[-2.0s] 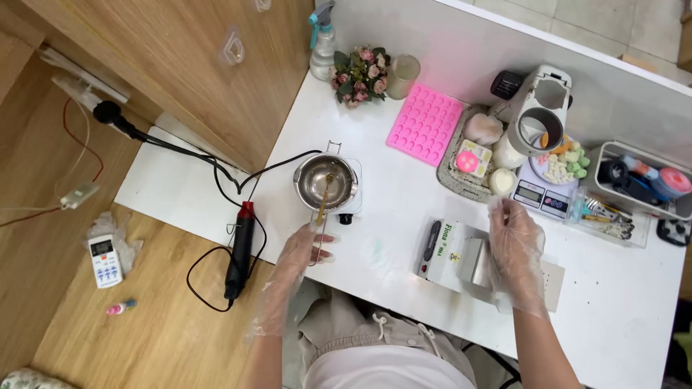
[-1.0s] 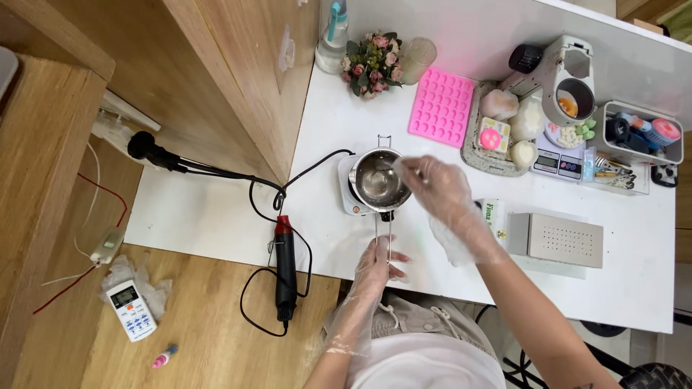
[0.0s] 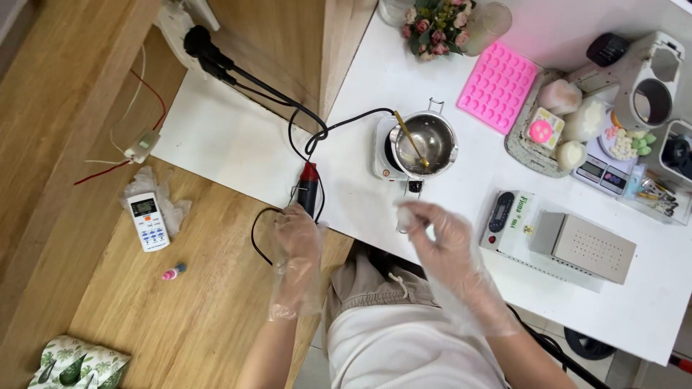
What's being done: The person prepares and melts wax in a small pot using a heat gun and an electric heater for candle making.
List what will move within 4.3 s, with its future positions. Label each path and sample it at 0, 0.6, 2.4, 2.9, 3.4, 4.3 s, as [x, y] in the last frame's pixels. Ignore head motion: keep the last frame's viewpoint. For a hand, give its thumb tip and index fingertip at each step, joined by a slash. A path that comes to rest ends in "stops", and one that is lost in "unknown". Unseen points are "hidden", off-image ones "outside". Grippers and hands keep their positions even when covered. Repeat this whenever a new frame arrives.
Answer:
black heat gun with red nozzle: [305, 203] [309, 200] hidden [363, 243] [457, 346] [616, 301]
right hand: [403, 219]/[399, 203] [430, 181]/[406, 187] unknown

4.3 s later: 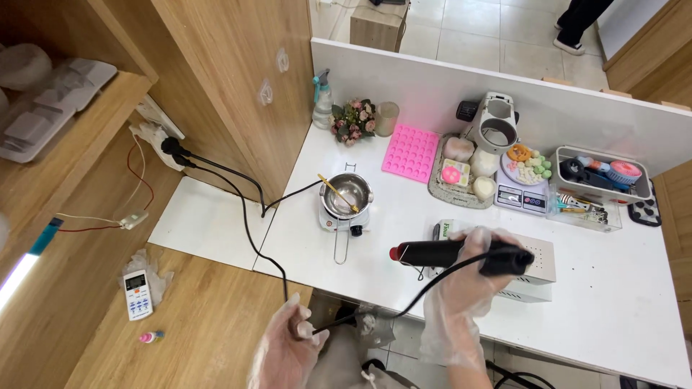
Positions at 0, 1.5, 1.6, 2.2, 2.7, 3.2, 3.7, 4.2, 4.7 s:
black heat gun with red nozzle: [458, 255] [347, 240] [348, 242] [341, 250] stops
left hand: [295, 301]/[306, 312] [348, 264]/[356, 268] [346, 261]/[356, 265] [346, 262]/[348, 275] [346, 268]/[354, 271] [346, 269]/[353, 272] [345, 272]/[352, 276] stops
right hand: [479, 233]/[500, 237] [330, 271]/[335, 258] [330, 273]/[334, 264] [325, 288]/[324, 279] [324, 290]/[321, 282] [321, 289]/[318, 280] stops

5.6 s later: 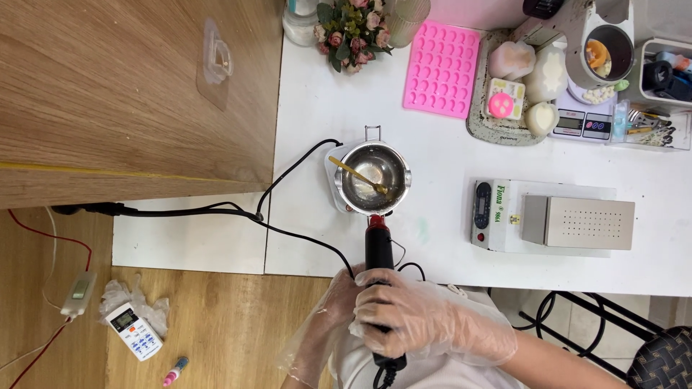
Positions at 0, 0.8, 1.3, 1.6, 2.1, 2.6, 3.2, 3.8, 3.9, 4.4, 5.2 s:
black heat gun with red nozzle: [379, 279] [414, 265] [407, 262] [411, 259] [409, 255] [408, 254] [413, 250] [412, 247] [406, 248] [406, 247] [393, 289]
right hand: [361, 329]/[368, 329] [410, 282]/[440, 277] [403, 276]/[430, 271] [406, 267]/[437, 264] [407, 262]/[443, 256] [407, 258]/[438, 252] [410, 253]/[443, 250] [408, 249]/[444, 244] [403, 250]/[437, 246] [404, 247]/[437, 243] [373, 331]/[382, 325]

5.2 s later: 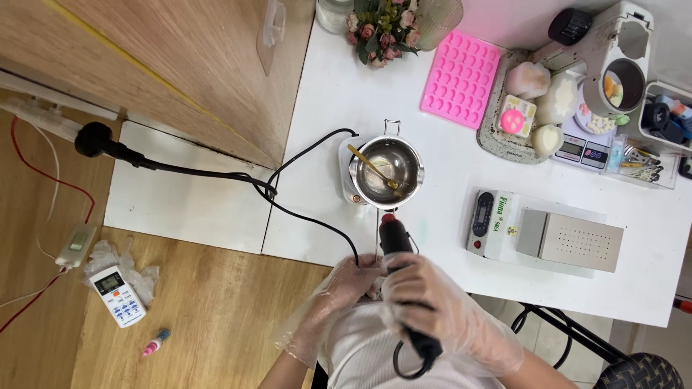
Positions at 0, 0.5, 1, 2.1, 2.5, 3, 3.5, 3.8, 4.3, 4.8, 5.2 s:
black heat gun with red nozzle: [405, 276] [378, 283] [376, 277] [378, 269] [379, 267] [390, 261] [431, 248] [502, 212] [489, 205] [487, 201] [490, 199]
left hand: [384, 269]/[389, 272] [385, 271]/[388, 275] [384, 272]/[391, 272] [381, 269]/[392, 266] [383, 270]/[387, 270] [384, 267]/[387, 269] [394, 259]/[398, 263] [390, 261]/[396, 257] [394, 263]/[395, 250] [395, 256]/[394, 245] [401, 250]/[399, 242]
right hand: [381, 316]/[393, 309] [369, 346]/[367, 345] [363, 339]/[360, 341] [361, 328]/[362, 333] [361, 324]/[365, 330] [372, 319]/[378, 320] [409, 274]/[421, 268] [529, 203]/[554, 211] [512, 192]/[537, 199] [505, 186]/[530, 194] [507, 184]/[534, 192]

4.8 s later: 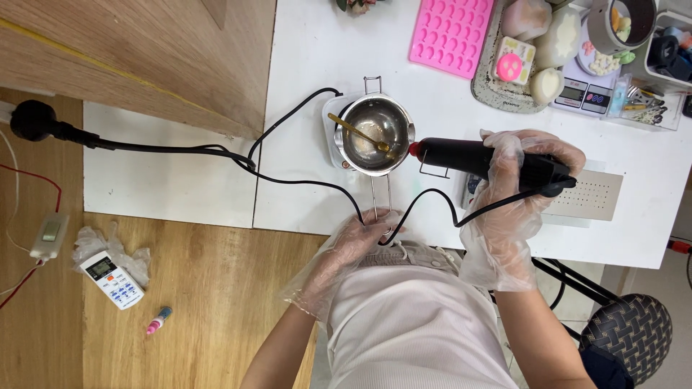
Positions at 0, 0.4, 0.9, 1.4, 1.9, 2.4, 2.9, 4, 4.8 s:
black heat gun with red nozzle: [487, 161] [490, 159] [470, 168] [485, 158] [467, 158] [526, 120] [512, 136] [504, 124] [552, 164]
left hand: [391, 223]/[390, 212] [397, 217]/[395, 209] [398, 219]/[402, 218] [394, 221]/[402, 217] [395, 219]/[403, 218] [397, 218]/[399, 218] [396, 216]/[399, 216] [393, 208]/[392, 207] [383, 213]/[352, 191]
right hand: [506, 144]/[534, 151] [508, 142]/[537, 149] [486, 149]/[516, 155] [492, 142]/[527, 142] [473, 139]/[506, 133] [563, 98]/[596, 94] [566, 117]/[580, 116] [550, 101]/[564, 105] [621, 151]/[632, 156]

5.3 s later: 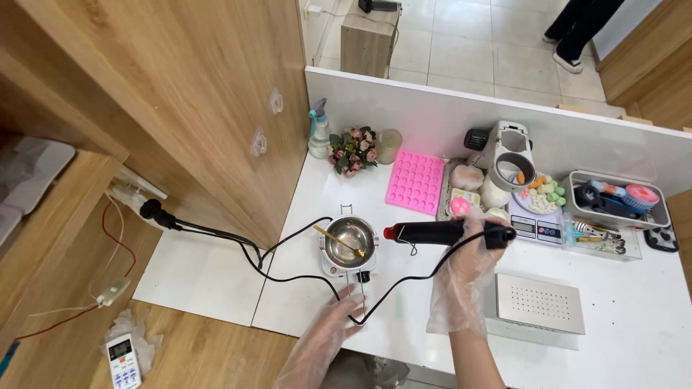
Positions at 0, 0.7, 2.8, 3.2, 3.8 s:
black heat gun with red nozzle: [448, 232] [408, 206] [388, 218] [410, 212] [418, 216]
left hand: [358, 299]/[348, 289] [358, 288]/[365, 284] unknown
right hand: [475, 219]/[491, 223] [417, 185]/[432, 183] [422, 188]/[434, 186] [427, 191]/[444, 190] [450, 193]/[463, 193]

